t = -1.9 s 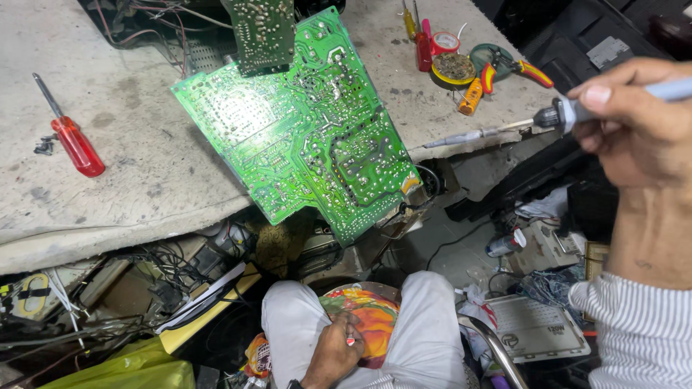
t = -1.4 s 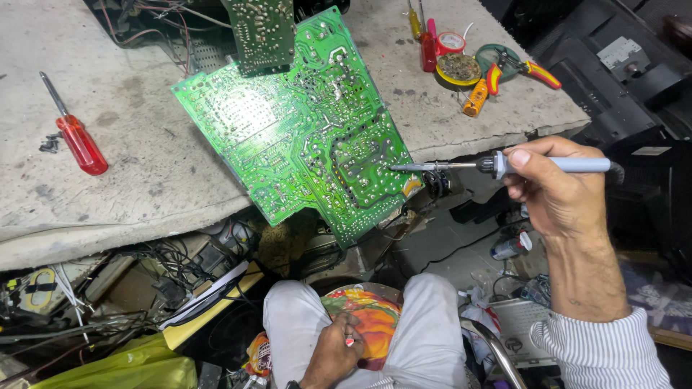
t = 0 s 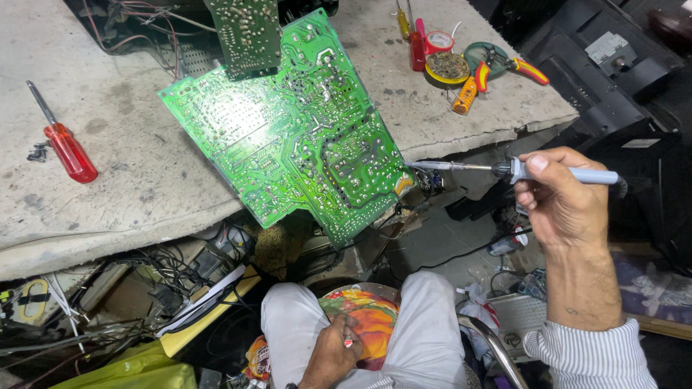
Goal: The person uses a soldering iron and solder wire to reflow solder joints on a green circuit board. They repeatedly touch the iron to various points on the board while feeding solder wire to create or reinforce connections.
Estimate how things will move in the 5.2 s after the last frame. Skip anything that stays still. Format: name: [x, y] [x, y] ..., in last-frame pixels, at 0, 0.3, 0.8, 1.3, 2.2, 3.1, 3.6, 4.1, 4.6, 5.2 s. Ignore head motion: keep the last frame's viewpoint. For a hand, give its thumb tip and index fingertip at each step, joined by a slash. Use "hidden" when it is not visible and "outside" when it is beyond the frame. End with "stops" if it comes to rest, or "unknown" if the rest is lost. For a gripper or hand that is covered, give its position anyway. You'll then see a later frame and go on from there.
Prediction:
gray-blue soldering iron: [511, 170] [510, 176] [511, 194] [512, 187] [496, 179] [458, 180] [452, 179] [452, 178] [456, 172] [456, 165]
red and white solder wire pack: [348, 341] [349, 342] [349, 343] [348, 341] [348, 337] [325, 314] [289, 266] [291, 238] [259, 218] [249, 219]
left hand: [358, 343]/[358, 320] [358, 345]/[357, 322] [358, 345]/[357, 323] [357, 341]/[357, 321] [354, 340]/[353, 322] [340, 300]/[329, 294] [305, 243]/[288, 226] [301, 221]/[286, 197] [287, 196]/[267, 185] [286, 199]/[260, 185]
right hand: [538, 160]/[532, 163] [536, 169]/[530, 169] [534, 200]/[532, 192] [540, 185]/[532, 186] [528, 173]/[514, 181] [482, 170]/[472, 177] [476, 167]/[466, 177] [478, 161]/[471, 177] [482, 152]/[480, 171] [479, 146]/[475, 159]

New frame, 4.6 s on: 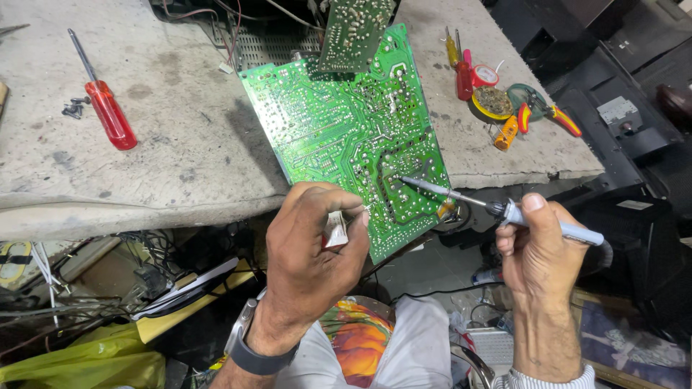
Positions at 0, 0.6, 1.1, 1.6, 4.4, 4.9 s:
red and white solder wire pack: [335, 230] [325, 230] hidden hidden hidden [338, 352]
left hand: [363, 212]/[354, 200] [361, 215]/[348, 198] [392, 195]/[407, 163] [393, 186]/[411, 161] outside [355, 352]/[351, 351]
right hand: [535, 197]/[527, 214] [533, 190]/[523, 202] [534, 198]/[526, 212] [534, 196]/[526, 210] [543, 197]/[537, 220] [544, 190]/[541, 206]

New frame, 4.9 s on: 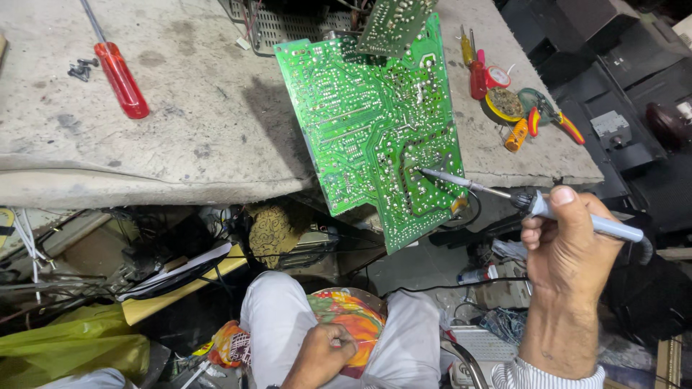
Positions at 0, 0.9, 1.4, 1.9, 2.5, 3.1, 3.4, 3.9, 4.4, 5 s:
gray-blue soldering iron: [530, 202] [537, 233] [533, 260] [534, 272] [528, 277] [516, 273] [510, 276] [501, 276] [495, 277] [490, 274]
red and white solder wire pack: [336, 343] [331, 339] [331, 343] [332, 333] [343, 308] [346, 304] [347, 303] [347, 296] [346, 294] [341, 287]
left hand: [353, 343]/[349, 342] [342, 339]/[339, 338] [344, 342]/[337, 338] [358, 328]/[355, 329] [377, 288]/[371, 292] [379, 285]/[368, 292] [378, 282]/[368, 291] [378, 276]/[376, 283] [379, 274]/[373, 283] [370, 268]/[368, 276]
right hand: [562, 191]/[557, 207] [572, 230]/[555, 239] [567, 264]/[551, 265] [567, 277]/[549, 279] [558, 280]/[545, 282] [545, 274]/[532, 277] [541, 277]/[527, 280] [530, 277]/[518, 279] [523, 278]/[511, 279] [517, 275]/[506, 278]

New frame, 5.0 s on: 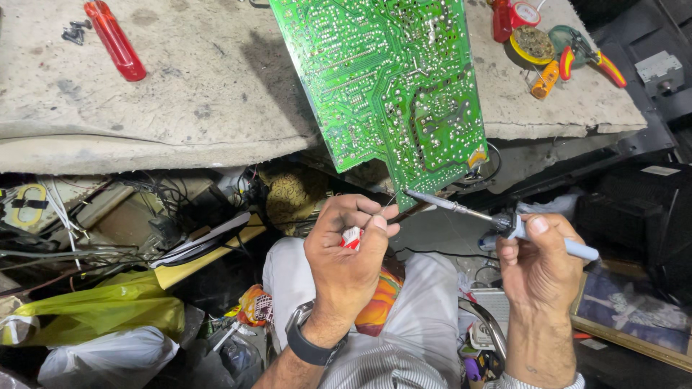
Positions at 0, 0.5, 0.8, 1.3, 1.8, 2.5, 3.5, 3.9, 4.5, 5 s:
gray-blue soldering iron: [509, 225] [518, 237] [520, 222] [521, 222] [518, 236] [549, 236] [521, 246] [517, 246] [519, 239] [519, 235]
right hand: [539, 225]/[526, 229] [552, 235]/[545, 245] [552, 217]/[555, 231] [554, 212]/[556, 230] [549, 230]/[550, 240] [589, 237]/[574, 243] [528, 268]/[554, 254] [526, 266]/[548, 252] [530, 258]/[552, 243] [541, 257]/[560, 241]

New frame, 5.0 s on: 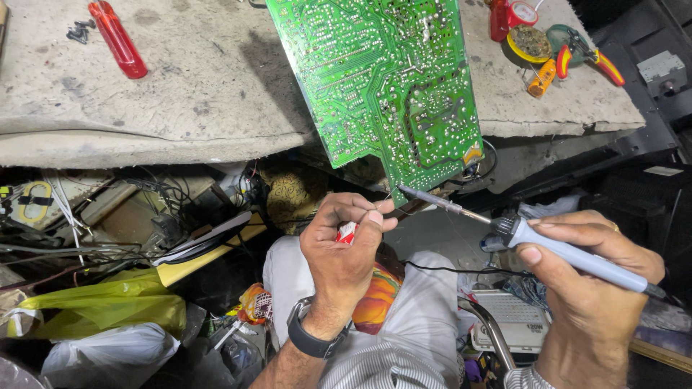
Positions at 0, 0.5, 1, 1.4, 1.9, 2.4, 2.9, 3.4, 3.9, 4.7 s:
gray-blue soldering iron: [509, 229] [561, 234] [537, 226] [524, 214] [514, 211] [518, 202] [517, 198] [520, 211] [514, 223] [533, 206]
red and white solder wire pack: [345, 233] [354, 231] [359, 227] [359, 226] [356, 226] [356, 226] [358, 224] [361, 223] [359, 227] [359, 236]
left hand: [376, 213]/[374, 220] [384, 211]/[381, 220] [387, 206]/[384, 215] [387, 206]/[383, 213] [385, 206]/[382, 214] [385, 208]/[385, 212] [387, 206]/[383, 213] [388, 205]/[381, 212] [389, 208]/[381, 216] [389, 219]/[385, 225]
right hand: [530, 251]/[549, 235] [582, 255]/[595, 244] [564, 241]/[566, 232] [558, 217]/[549, 225] [546, 209]/[539, 220] [545, 200]/[542, 208] [544, 198]/[541, 204] [546, 216]/[557, 216] [534, 231]/[551, 223] [570, 208]/[565, 215]

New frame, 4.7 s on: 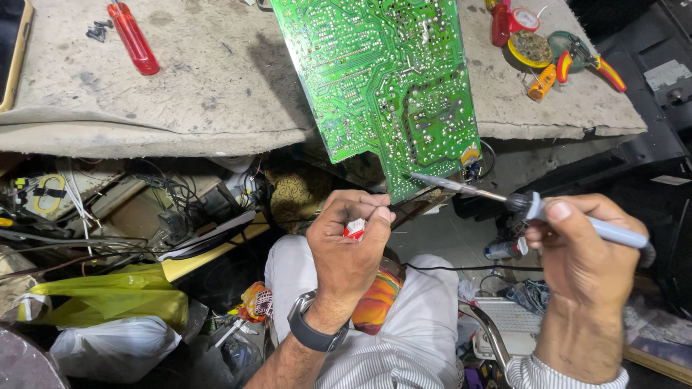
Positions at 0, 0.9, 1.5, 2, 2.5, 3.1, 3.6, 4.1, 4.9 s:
gray-blue soldering iron: [527, 205] [516, 208] [517, 196] [516, 195] [513, 205] [512, 208] [514, 205] [572, 211] [519, 222]
red and white solder wire pack: [354, 229] [360, 216] [356, 219] [359, 216] [358, 218] stops
left hand: [384, 213]/[379, 219] [388, 199]/[382, 204] [384, 201]/[382, 206] [386, 199]/[380, 205] [386, 200]/[379, 205] [385, 200]/[382, 206] [386, 204]/[384, 210] [384, 207]/[381, 214] [390, 204]/[384, 207]
right hand: [563, 207]/[558, 214] [543, 211]/[542, 211] [544, 191]/[544, 200] [543, 191]/[545, 198] [536, 207]/[549, 208] [531, 211]/[541, 209] [540, 207]/[543, 208] [608, 217]/[597, 222] [537, 238]/[545, 226]

